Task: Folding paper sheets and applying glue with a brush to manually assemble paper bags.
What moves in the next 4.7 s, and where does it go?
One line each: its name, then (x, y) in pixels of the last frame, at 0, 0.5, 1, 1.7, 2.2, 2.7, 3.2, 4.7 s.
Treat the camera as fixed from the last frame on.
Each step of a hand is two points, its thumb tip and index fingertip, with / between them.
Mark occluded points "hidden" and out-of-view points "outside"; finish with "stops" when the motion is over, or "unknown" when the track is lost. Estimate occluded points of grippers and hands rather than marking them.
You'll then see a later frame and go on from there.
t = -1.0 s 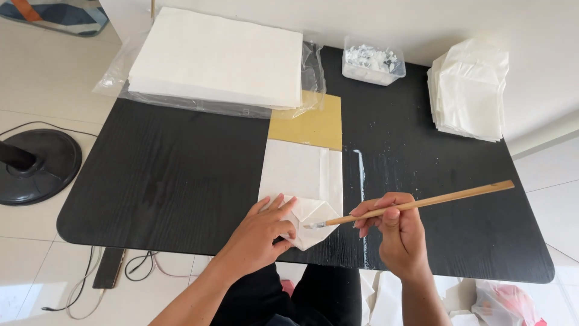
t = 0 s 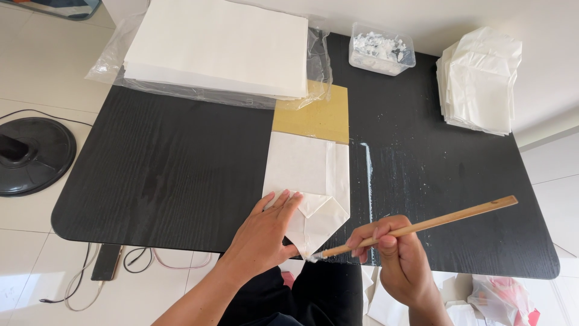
long wooden glue brush: (414, 228) (414, 227) (422, 244) (424, 244) (411, 225) (442, 227) (393, 209) (419, 269)
left hand: (301, 253)/(301, 197) (308, 254)/(300, 195) (305, 254)/(301, 192) (303, 253)/(301, 190) (307, 254)/(300, 191) (307, 254)/(300, 191) (298, 250)/(300, 192) (304, 271)/(301, 196)
right hand: (389, 235)/(378, 240) (382, 234)/(370, 236) (394, 250)/(382, 253) (401, 252)/(388, 253) (385, 231)/(373, 234) (422, 233)/(407, 236) (373, 211)/(368, 213) (410, 266)/(397, 264)

